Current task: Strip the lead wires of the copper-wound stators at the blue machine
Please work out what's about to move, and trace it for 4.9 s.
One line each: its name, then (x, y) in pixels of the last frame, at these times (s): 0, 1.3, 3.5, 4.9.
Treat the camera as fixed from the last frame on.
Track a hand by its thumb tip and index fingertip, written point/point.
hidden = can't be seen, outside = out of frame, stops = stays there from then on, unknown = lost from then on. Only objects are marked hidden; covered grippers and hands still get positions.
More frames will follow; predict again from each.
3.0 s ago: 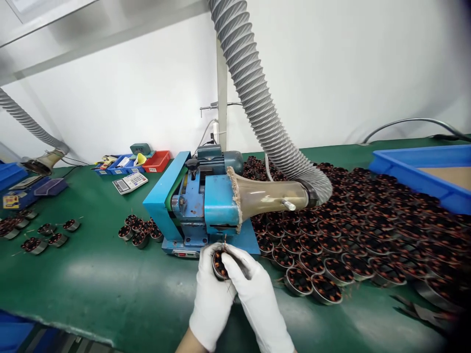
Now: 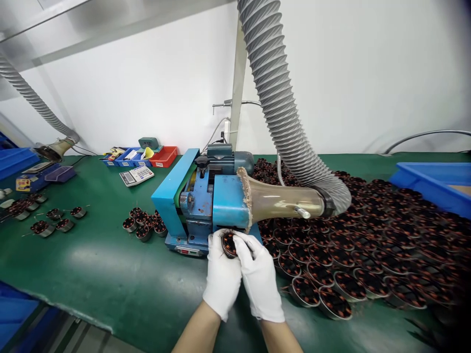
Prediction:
copper-wound stator: (230, 244) (231, 274) (60, 234) (60, 234)
copper-wound stator: hidden hidden (152, 259) (220, 335)
left hand: (238, 247)/(232, 233) (243, 277)/(231, 255) (155, 267)/(159, 260) outside/(221, 302)
right hand: (235, 237)/(228, 234) (233, 268)/(229, 257) (208, 296)/(204, 280) (275, 278)/(266, 281)

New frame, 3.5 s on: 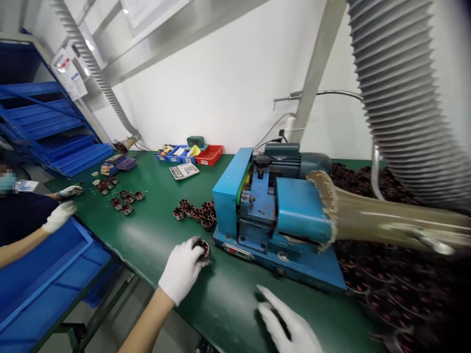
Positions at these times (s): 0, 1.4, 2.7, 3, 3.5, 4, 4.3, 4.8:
copper-wound stator: (201, 250) outside (299, 264) (296, 287) (299, 320) (310, 321) (295, 272) (300, 267)
left hand: (203, 258)/(207, 253) outside/(284, 319) unknown
right hand: (261, 307)/(254, 289) (391, 321)/(368, 320) (307, 253)/(294, 249) (307, 275)/(296, 272) (351, 298)/(325, 294) (349, 284)/(336, 270) (296, 262)/(289, 250) (307, 265)/(294, 253)

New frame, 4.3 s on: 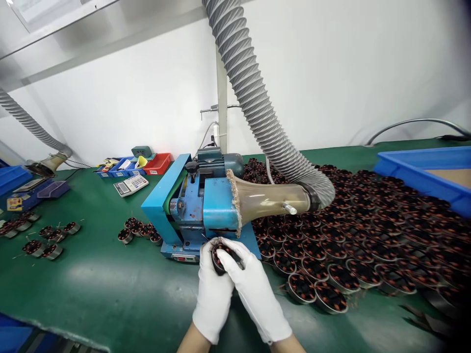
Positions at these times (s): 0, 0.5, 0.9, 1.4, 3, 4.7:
copper-wound stator: (222, 259) (225, 253) (213, 300) (232, 327) (222, 262) (52, 258)
left hand: (226, 262)/(218, 242) (231, 263)/(223, 242) (238, 320)/(219, 274) (260, 341)/(236, 293) (238, 269)/(223, 247) (153, 287)/(153, 283)
right hand: (219, 250)/(216, 241) (226, 250)/(220, 243) (265, 272)/(234, 267) (240, 286)/(244, 286) (228, 257)/(222, 252) (195, 307)/(190, 297)

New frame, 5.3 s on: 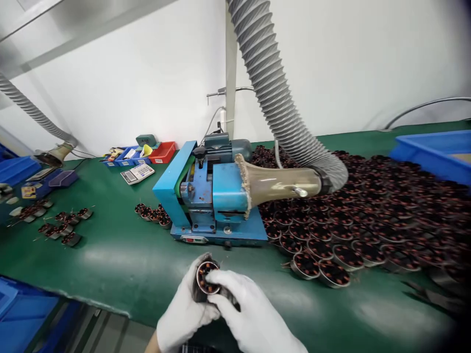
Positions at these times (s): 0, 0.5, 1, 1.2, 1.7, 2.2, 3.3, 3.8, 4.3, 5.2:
copper-wound stator: (208, 277) (251, 294) (238, 237) (237, 229) (243, 264) (254, 294) (232, 230) (233, 275) (248, 293) (235, 230)
left hand: (221, 309)/(209, 258) (246, 298)/(233, 269) (242, 238)/(231, 226) (241, 232)/(231, 219) (251, 268)/(235, 240) unknown
right hand: (217, 293)/(208, 278) (267, 242)/(263, 234) (234, 230)/(229, 224) (238, 222)/(230, 219) (247, 253)/(237, 244) (259, 290)/(256, 289) (238, 223)/(228, 220) (242, 260)/(240, 271) (243, 254)/(242, 250) (237, 224)/(230, 221)

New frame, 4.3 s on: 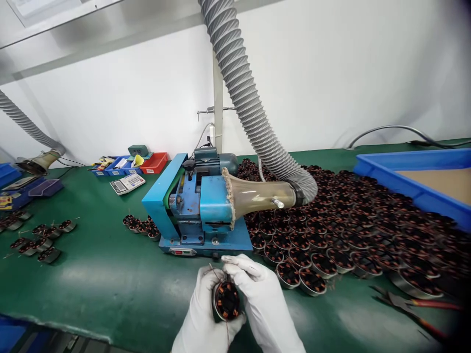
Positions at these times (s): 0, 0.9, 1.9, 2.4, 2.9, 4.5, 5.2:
copper-wound stator: (227, 299) (219, 240) (151, 282) (58, 235) stops
copper-wound stator: hidden hidden hidden hidden (148, 272) (224, 312) (222, 239)
left hand: (232, 314)/(226, 276) (227, 242)/(218, 230) (170, 289)/(164, 276) (127, 241)/(128, 225) (153, 282)/(152, 275) (232, 325)/(221, 285) (224, 240)/(219, 227)
right hand: (226, 262)/(225, 259) (222, 233)/(217, 230) (216, 278)/(212, 277) unknown

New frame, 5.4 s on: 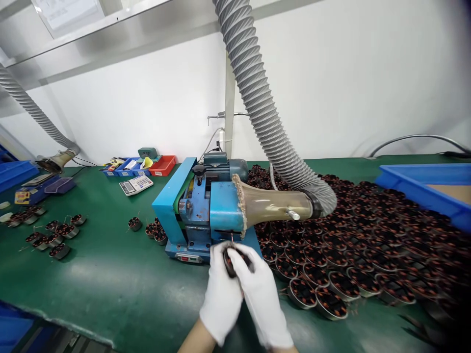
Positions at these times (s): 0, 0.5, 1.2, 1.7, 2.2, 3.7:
copper-wound stator: (233, 261) (224, 299) (228, 319) (225, 292) (228, 249) (227, 263)
left hand: (236, 265)/(231, 247) (251, 329)/(224, 266) (237, 339)/(221, 282) (233, 302)/(222, 267) (235, 251)/(229, 236) (233, 267)/(222, 246)
right hand: (230, 251)/(228, 248) (247, 314)/(241, 300) (262, 290)/(252, 273) (241, 272)/(240, 261) (231, 239)/(222, 239) (227, 257)/(223, 250)

